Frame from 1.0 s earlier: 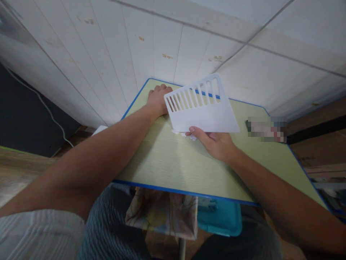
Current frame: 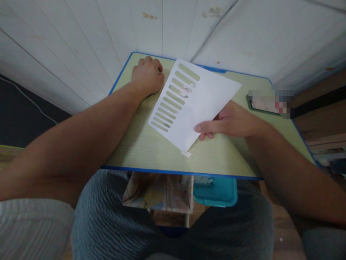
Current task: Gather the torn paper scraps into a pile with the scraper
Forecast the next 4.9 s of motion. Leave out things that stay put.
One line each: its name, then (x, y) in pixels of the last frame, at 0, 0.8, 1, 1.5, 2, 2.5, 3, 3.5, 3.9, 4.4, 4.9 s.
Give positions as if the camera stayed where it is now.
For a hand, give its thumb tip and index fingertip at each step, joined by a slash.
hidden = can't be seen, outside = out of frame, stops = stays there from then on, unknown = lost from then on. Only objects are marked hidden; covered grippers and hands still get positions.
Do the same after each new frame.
white slotted plastic scraper: (192, 105) (198, 131) (198, 134) (231, 60) (228, 65) (206, 79) (205, 79) (203, 83) (197, 101) (197, 118) (194, 134)
torn paper scrap: (186, 154) (213, 175) (214, 177) hidden hidden hidden hidden hidden hidden hidden hidden
torn paper scrap: hidden hidden hidden (177, 115) (177, 115) (177, 122) (178, 128) (179, 130) (188, 152) (201, 165) (207, 177)
right hand: (192, 132)/(199, 133) (210, 150)/(213, 140) (214, 152)/(219, 153) (204, 89)/(215, 98) (203, 95)/(211, 104) (193, 108)/(198, 117) (191, 113)/(199, 115) (191, 116)/(199, 118) (195, 131)/(207, 132) (202, 143)/(209, 135) (207, 156)/(208, 150)

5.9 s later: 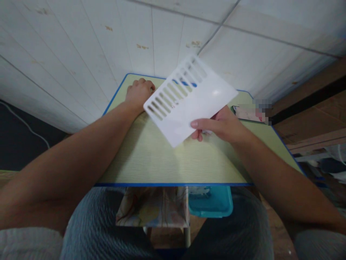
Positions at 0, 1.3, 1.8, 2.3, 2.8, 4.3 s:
white slotted plastic scraper: (189, 101) (191, 99) (203, 91) (193, 99) (196, 95) (199, 99)
small clump of paper scraps: hidden (169, 132) (169, 131) (170, 134) (175, 137) (182, 142)
right hand: (187, 129)/(195, 132) (180, 123)/(187, 128) (187, 116)/(195, 122) (181, 126)/(187, 126) (184, 122)/(193, 131) (189, 124)/(195, 128)

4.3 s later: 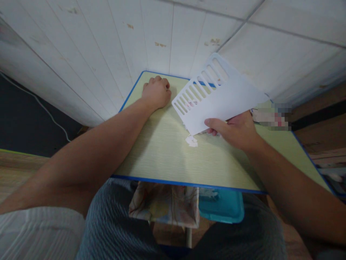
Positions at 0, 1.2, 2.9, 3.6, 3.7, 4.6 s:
white slotted plastic scraper: (216, 97) (209, 106) hidden (231, 131) (227, 130) hidden
small clump of paper scraps: (191, 141) (192, 154) (188, 155) hidden hidden hidden
right hand: (204, 123)/(210, 127) (201, 131)/(209, 133) unknown

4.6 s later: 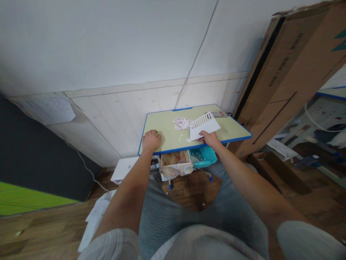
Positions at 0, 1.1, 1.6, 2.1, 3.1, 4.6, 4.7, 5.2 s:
white slotted plastic scraper: hidden (207, 128) (207, 127) hidden hidden (201, 127) (202, 125) (194, 125)

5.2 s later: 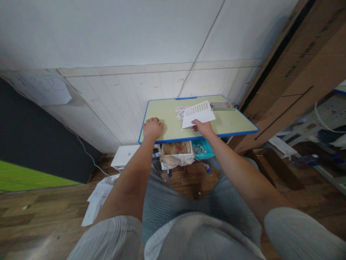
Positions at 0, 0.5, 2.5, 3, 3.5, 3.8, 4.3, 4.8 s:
white slotted plastic scraper: (198, 116) (201, 115) (210, 117) (211, 116) (215, 114) (215, 108) (196, 100) (200, 104)
left hand: (161, 124)/(159, 122) (160, 124)/(159, 122) (160, 124)/(159, 122) (160, 124)/(159, 122) (160, 124)/(158, 122) (159, 122)/(157, 120) (165, 109)/(166, 106) (167, 111)/(170, 108)
right hand: (188, 119)/(189, 119) (192, 120)/(193, 119) (204, 119)/(204, 119) (204, 118)/(205, 119) (206, 116)/(206, 116) (204, 112)/(205, 115) (190, 109)/(196, 113) (193, 116)/(197, 118)

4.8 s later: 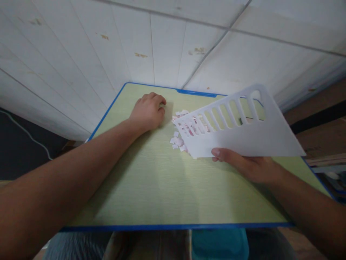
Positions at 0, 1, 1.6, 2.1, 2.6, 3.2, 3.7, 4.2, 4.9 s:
white slotted plastic scraper: (238, 129) (229, 133) (218, 170) (222, 154) (251, 112) (237, 123) (234, 130) (218, 166) (261, 110)
torn paper scrap: (195, 157) (197, 187) (222, 233) (221, 229) hidden hidden hidden hidden hidden
torn paper scrap: hidden hidden hidden hidden hidden (193, 161) (194, 174) (219, 230) hidden
right hand: (212, 151)/(220, 158) (209, 166)/(222, 174) (225, 203)/(227, 197) (222, 189)/(229, 187) (222, 137)/(229, 150) (208, 149)/(222, 160) (210, 159)/(223, 170) (222, 200)/(232, 202) (222, 136)/(232, 149)

